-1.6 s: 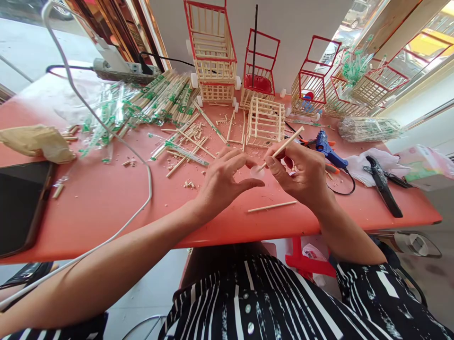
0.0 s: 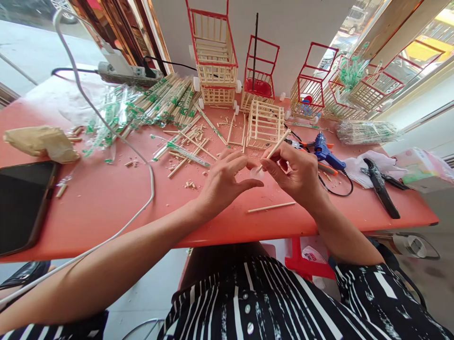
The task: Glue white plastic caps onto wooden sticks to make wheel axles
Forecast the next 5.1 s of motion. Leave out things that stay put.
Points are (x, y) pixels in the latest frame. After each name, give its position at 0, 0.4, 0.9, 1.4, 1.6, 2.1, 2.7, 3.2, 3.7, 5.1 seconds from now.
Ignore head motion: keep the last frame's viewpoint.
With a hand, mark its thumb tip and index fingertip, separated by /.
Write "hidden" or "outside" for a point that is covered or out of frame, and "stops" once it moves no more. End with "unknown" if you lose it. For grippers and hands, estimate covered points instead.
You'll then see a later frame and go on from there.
left hand: (263, 182)/(256, 172) (264, 181)/(256, 172) (264, 180)/(256, 171) (263, 180)/(257, 170) (264, 181)/(257, 171) (264, 179)/(258, 169) (262, 179)/(258, 169) (263, 178)/(258, 169) (262, 176)/(258, 169) (257, 175)/(257, 169)

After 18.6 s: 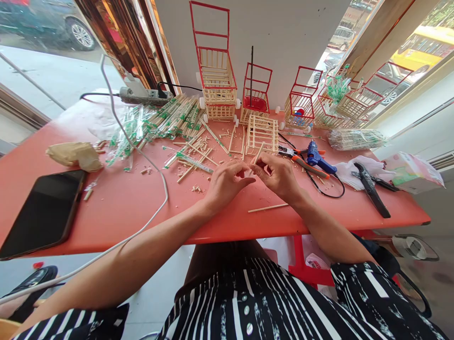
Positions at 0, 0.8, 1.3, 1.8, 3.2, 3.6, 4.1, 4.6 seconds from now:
left hand: (251, 177)/(249, 175) (251, 177)/(249, 175) (252, 177)/(250, 174) (252, 177)/(249, 174) (250, 181)/(252, 168) (249, 180)/(252, 173) (249, 180)/(250, 173) (248, 186)/(250, 163)

